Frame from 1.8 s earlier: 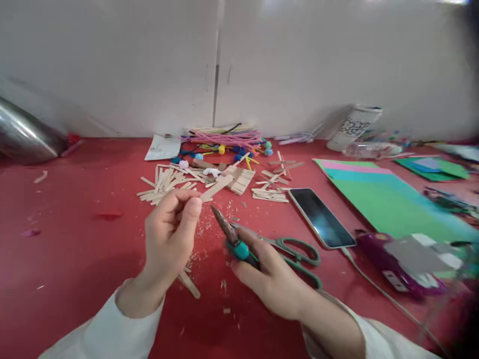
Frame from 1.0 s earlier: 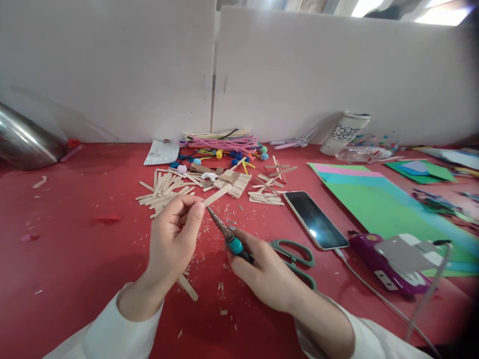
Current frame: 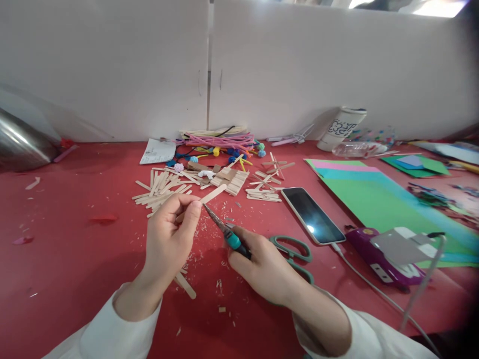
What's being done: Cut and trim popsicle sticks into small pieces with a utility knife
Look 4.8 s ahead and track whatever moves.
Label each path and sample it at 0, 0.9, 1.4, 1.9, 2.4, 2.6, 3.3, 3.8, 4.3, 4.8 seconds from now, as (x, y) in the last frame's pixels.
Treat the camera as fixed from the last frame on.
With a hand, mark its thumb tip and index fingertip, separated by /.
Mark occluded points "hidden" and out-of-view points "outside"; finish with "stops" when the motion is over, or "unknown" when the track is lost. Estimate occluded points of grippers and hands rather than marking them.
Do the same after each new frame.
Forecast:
teal-handled needle-nose pliers: (233, 239) (235, 243) (238, 240) (238, 237) (238, 238) (238, 238) (240, 234) (241, 234) (241, 237) (242, 233)
left hand: (198, 203)/(200, 209) (202, 201)/(199, 217) (201, 205)/(198, 228) (201, 204)/(198, 223) (199, 205)/(196, 226) (199, 206)/(198, 225) stops
right hand: (236, 256)/(236, 254) (235, 255)/(235, 253) (238, 254)/(242, 252) (238, 251)/(247, 248) (241, 252)/(245, 248) (242, 253)/(244, 250) (243, 242)/(246, 240) (247, 243)/(248, 240) (246, 252)/(246, 254) (246, 242)/(249, 240)

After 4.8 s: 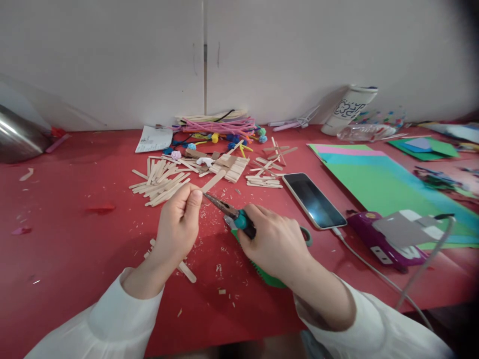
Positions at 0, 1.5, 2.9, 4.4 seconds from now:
teal-handled needle-nose pliers: (240, 219) (240, 220) (241, 221) (252, 216)
left hand: (199, 191)/(197, 210) (199, 189)/(199, 208) (206, 196)/(204, 205) (207, 202)/(205, 208)
right hand: (245, 228)/(247, 226) (244, 233)/(246, 233) (246, 232)/(249, 239) (245, 215)/(259, 214)

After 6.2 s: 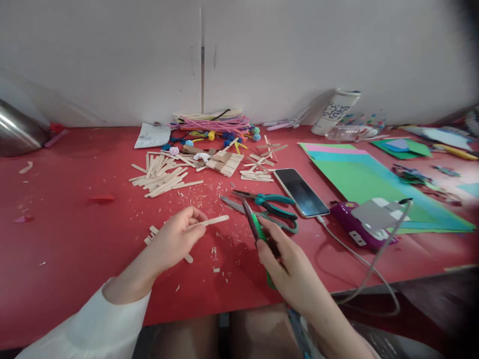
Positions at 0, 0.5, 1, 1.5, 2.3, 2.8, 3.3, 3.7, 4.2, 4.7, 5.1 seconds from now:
wooden popsicle stick: (208, 222) (222, 237) stops
green utility knife: (260, 237) (260, 265) (249, 263) (248, 267) (246, 265) (244, 262) (245, 266) (244, 265) (244, 267) (257, 265) (249, 268)
left hand: (205, 224)/(204, 224) (215, 238)/(213, 245) (218, 236)/(216, 246) stops
right hand: (260, 238)/(252, 219) (262, 277)/(248, 248) (257, 284)/(244, 251) (254, 287)/(242, 256) (254, 285)/(242, 253) (253, 291)/(238, 251) (251, 291)/(240, 259) (248, 286)/(238, 257) (247, 288)/(239, 258) (260, 286)/(251, 255) (257, 288)/(246, 258)

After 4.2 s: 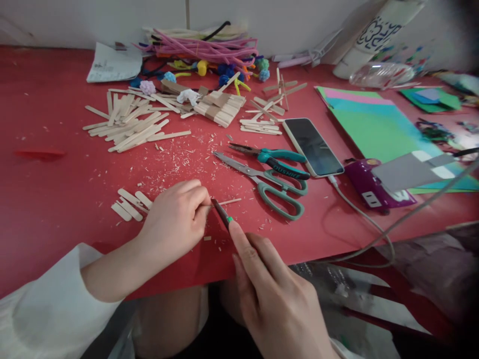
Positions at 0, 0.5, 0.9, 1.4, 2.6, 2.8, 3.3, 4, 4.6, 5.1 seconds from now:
green utility knife: (239, 238) (261, 239) (247, 239) (247, 238) (245, 238) (244, 237) (246, 240) (244, 236) (247, 241) (244, 240)
right hand: (243, 261)/(232, 227) (261, 261)/(251, 225) (255, 260)/(242, 227) (258, 258)/(242, 227) (257, 264)/(239, 226) (256, 262)/(240, 226) (254, 262)/(242, 227) (250, 257)/(237, 223) (260, 261)/(244, 226) (258, 259)/(241, 226)

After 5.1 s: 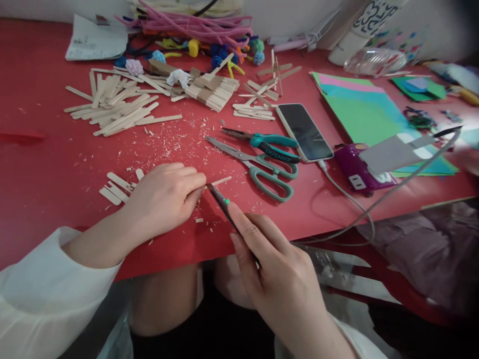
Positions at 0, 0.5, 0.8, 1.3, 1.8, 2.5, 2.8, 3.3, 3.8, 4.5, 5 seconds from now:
right hand: (246, 235)/(231, 206) (243, 239)/(228, 207) (237, 231)/(225, 202) (243, 237)/(227, 205) (241, 227)/(228, 200) (250, 236)/(235, 205) (251, 236)/(235, 206) (247, 242)/(232, 210) (243, 235)/(229, 202) (249, 246)/(234, 213) (249, 235)/(233, 205)

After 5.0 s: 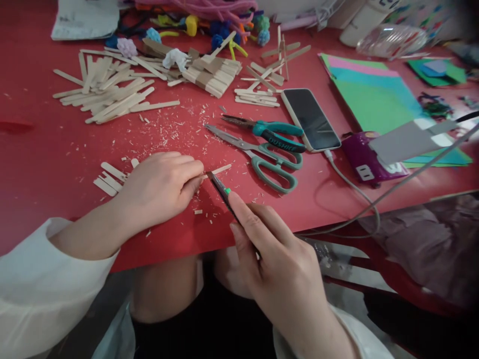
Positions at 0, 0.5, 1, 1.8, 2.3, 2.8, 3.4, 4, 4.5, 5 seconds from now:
wooden popsicle stick: (210, 175) (211, 174) (210, 174) (207, 176) (207, 173) (208, 174) (209, 172) (206, 170) (191, 113) (147, 69)
green utility knife: (234, 207) (232, 210) (227, 201) (253, 223) (237, 207) (235, 208) (230, 201) (226, 197) (223, 149) (195, 73)
left hand: (200, 176)/(191, 189) (198, 177)/(194, 187) (196, 177)/(191, 191) (199, 179)/(195, 192) (199, 173)/(195, 182) (198, 171)/(195, 181) (196, 172)/(195, 184) (194, 172)/(194, 180) (185, 118)/(183, 126) (130, 22)/(138, 35)
right hand: (248, 227)/(232, 196) (246, 229)/(228, 198) (233, 216)/(222, 187) (258, 241)/(248, 205) (244, 223)/(235, 195) (246, 225)/(232, 198) (241, 227)/(229, 197) (235, 212)/(223, 185) (223, 164)/(220, 125) (181, 84)/(189, 69)

